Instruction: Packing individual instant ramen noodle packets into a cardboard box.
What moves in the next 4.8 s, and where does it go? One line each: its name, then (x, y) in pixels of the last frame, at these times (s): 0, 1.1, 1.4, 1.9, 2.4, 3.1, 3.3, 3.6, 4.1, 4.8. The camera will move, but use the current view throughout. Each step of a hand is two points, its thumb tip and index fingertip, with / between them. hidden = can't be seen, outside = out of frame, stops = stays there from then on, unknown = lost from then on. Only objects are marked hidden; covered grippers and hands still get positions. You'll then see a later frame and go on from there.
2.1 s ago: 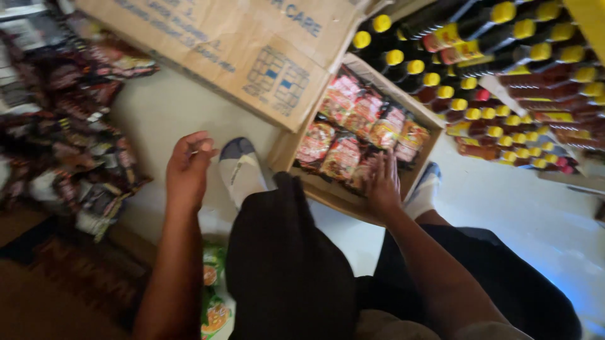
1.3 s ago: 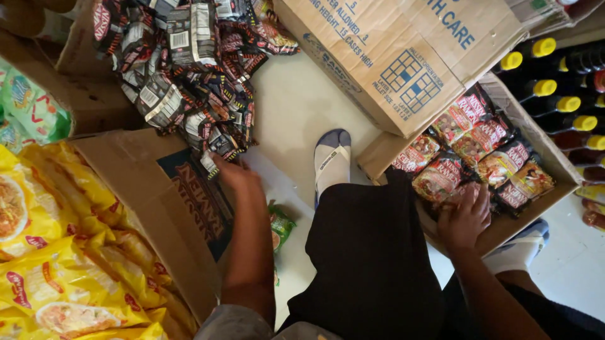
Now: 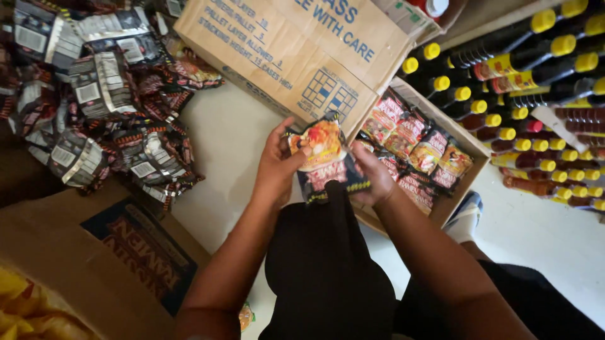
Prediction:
black ramen packet with yellow-striped edges: (326, 159) (447, 204) (432, 207) (435, 206) (424, 199) (430, 199) stops
red and black ramen packet: (151, 158) (151, 158) (151, 158) (151, 158) (151, 158) (153, 140) (205, 144) (290, 151) (343, 140) (341, 182)
left hand: (310, 150)/(296, 118) (277, 155)/(275, 152) (278, 149)/(276, 149) (269, 147)/(266, 147) (246, 165)/(245, 163) (175, 137)/(114, 146) (197, 156)/(181, 135) (273, 172)/(274, 146) (332, 173)/(356, 154) (251, 153)/(250, 151)
right hand: (351, 142)/(325, 143) (448, 208)/(459, 208) (440, 215)/(448, 211) (426, 214)/(444, 201) (415, 204)/(429, 180) (351, 174)/(349, 165) (315, 175)/(309, 156) (298, 171)/(299, 145) (360, 153)/(361, 147) (345, 191)/(338, 176)

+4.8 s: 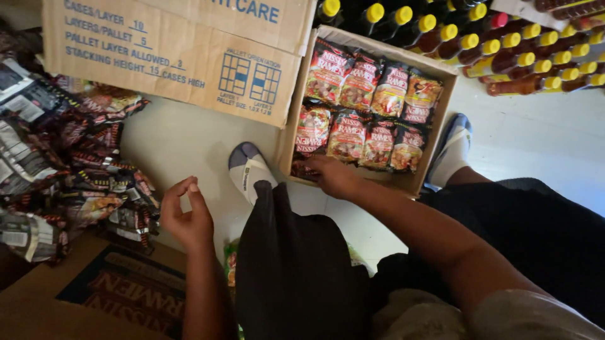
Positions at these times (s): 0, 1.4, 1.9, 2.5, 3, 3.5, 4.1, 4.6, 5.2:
red and black ramen packet: (130, 218) (130, 218) (134, 188) (230, 177) (250, 150) (353, 164) (330, 172) (319, 172) hidden
red and black ramen packet: hidden hidden hidden (148, 211) (148, 211) (148, 211) (148, 211) (153, 197) (202, 180)
left hand: (191, 184)/(190, 181) (138, 218)/(135, 219) (159, 199)/(123, 188) (202, 194)/(202, 168) (247, 166)/(239, 150) (214, 171)/(215, 160) (175, 210)/(176, 210) (159, 202)/(162, 202) (197, 197)/(181, 202)
right hand: (312, 178)/(299, 165) (303, 171)/(294, 165) (288, 181)/(285, 171) (264, 171)/(255, 146) (276, 183)/(277, 130) (364, 177)/(349, 156) (340, 183)/(336, 169) (327, 174)/(325, 158) (281, 179)/(269, 164)

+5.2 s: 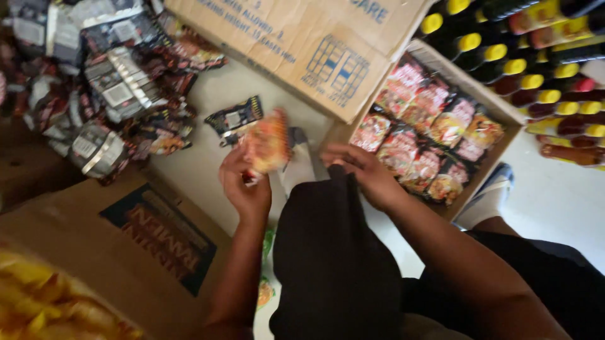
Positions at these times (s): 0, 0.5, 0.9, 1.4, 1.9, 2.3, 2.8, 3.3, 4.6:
red and black ramen packet: (265, 144) (314, 150) (318, 144) (280, 144) (270, 143) (295, 146) (331, 153) (360, 164) (392, 185)
left hand: (252, 160)/(238, 160) (294, 163)/(298, 161) (316, 169)/(319, 165) (300, 144)/(278, 118) (263, 142)/(266, 146) (301, 165)/(292, 152) (319, 162)/(313, 141) (330, 170)/(342, 149) (218, 132)/(209, 142)
right hand: (339, 164)/(330, 148) (353, 161)/(344, 135) (351, 180)/(343, 133) (331, 164)/(323, 154) (331, 171)/(326, 162) (349, 158)/(347, 148) (344, 167)/(345, 118) (363, 177)/(369, 133) (393, 195)/(400, 187)

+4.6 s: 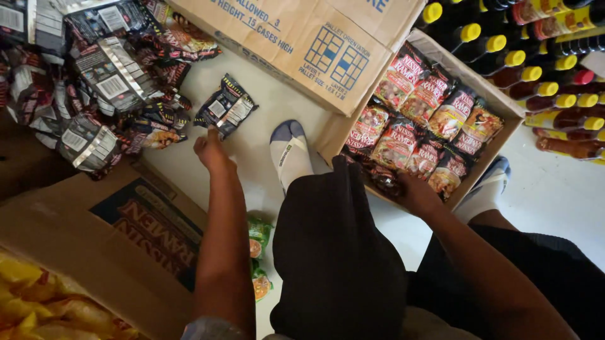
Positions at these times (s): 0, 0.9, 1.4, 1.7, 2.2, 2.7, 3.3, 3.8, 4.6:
red and black ramen packet: (388, 181) (394, 190) (398, 195) stops
black ramen packet with yellow-striped edges: (226, 107) (308, 147) (439, 189) (432, 206) (421, 202) (410, 196) hidden hidden hidden
red and black ramen packet: (113, 76) (113, 76) (113, 76) (113, 76) (113, 76) (113, 76) (113, 76) (132, 99) (315, 187)
left hand: (211, 127)/(202, 137) (290, 150)/(287, 130) (300, 137)/(295, 119) (285, 136)/(282, 123) (280, 133)/(277, 120) (270, 128)/(267, 118) (185, 123)/(187, 120) (141, 107)/(130, 108) (319, 170)/(321, 139)
right hand: (388, 192)/(396, 183) (312, 163)/(309, 126) (449, 199)/(444, 179) (443, 215)/(434, 202) (429, 212)/(416, 198) (415, 207)/(411, 200) (411, 197)/(406, 186) (361, 188)/(357, 177) (323, 177)/(311, 165)

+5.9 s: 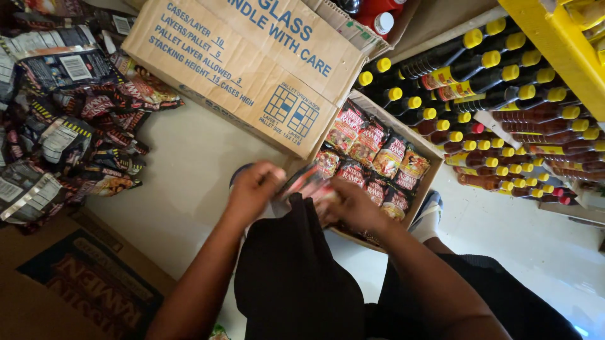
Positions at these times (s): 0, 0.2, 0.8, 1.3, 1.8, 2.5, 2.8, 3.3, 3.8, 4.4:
red and black ramen packet: (308, 187) (368, 146) (355, 124) (340, 123) (346, 127) stops
red and black ramen packet: (26, 194) (26, 194) (26, 194) (26, 194) (40, 198) (237, 168) (231, 176) (236, 167) (284, 166) (381, 157)
left hand: (283, 177)/(281, 181) (238, 158)/(239, 157) (226, 159)/(228, 160) (151, 172)/(150, 172) (68, 193)/(67, 188) (265, 180)/(270, 177) (213, 157)/(212, 154) (233, 181)/(226, 174) (254, 186)/(228, 152) (266, 185)/(259, 164)
right hand: (330, 204)/(328, 184) (378, 150)/(375, 156) (357, 127)/(374, 129) (342, 137)/(347, 107) (341, 154)/(344, 134) (288, 199)/(277, 170) (293, 177)/(287, 165) (293, 182)/(288, 170) (290, 185)/(286, 167) (382, 168)/(385, 163)

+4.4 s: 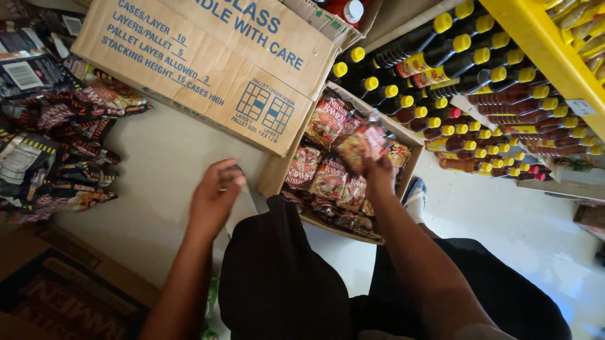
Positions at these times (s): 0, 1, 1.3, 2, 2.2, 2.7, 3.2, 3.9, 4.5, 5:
red and black ramen packet: (363, 144) (350, 130) (352, 131) (353, 136) stops
black ramen packet with yellow-striped edges: (23, 165) (23, 165) (7, 181) (97, 154) (196, 180) (282, 169) (388, 153) (394, 152) (372, 151) (372, 151)
dark ramen packet: hidden hidden hidden (30, 159) (30, 159) (30, 159) (30, 159) (30, 159) (7, 166) (7, 146)
left hand: (244, 184)/(234, 162) (173, 175)/(166, 166) (66, 185)/(36, 194) (67, 164)/(86, 145) (161, 171)/(194, 150) (273, 194)/(256, 154) (218, 177)/(214, 163) (205, 178)/(204, 168) (59, 160)/(28, 158) (55, 165)/(42, 164)
right hand: (364, 156)/(368, 150) (328, 142)/(350, 119) (338, 144)/(360, 119) (273, 170)/(272, 143) (241, 182)/(241, 137) (287, 187)/(288, 159) (389, 162)/(403, 160) (377, 154)/(391, 131) (348, 139)/(355, 122) (301, 169)/(298, 145)

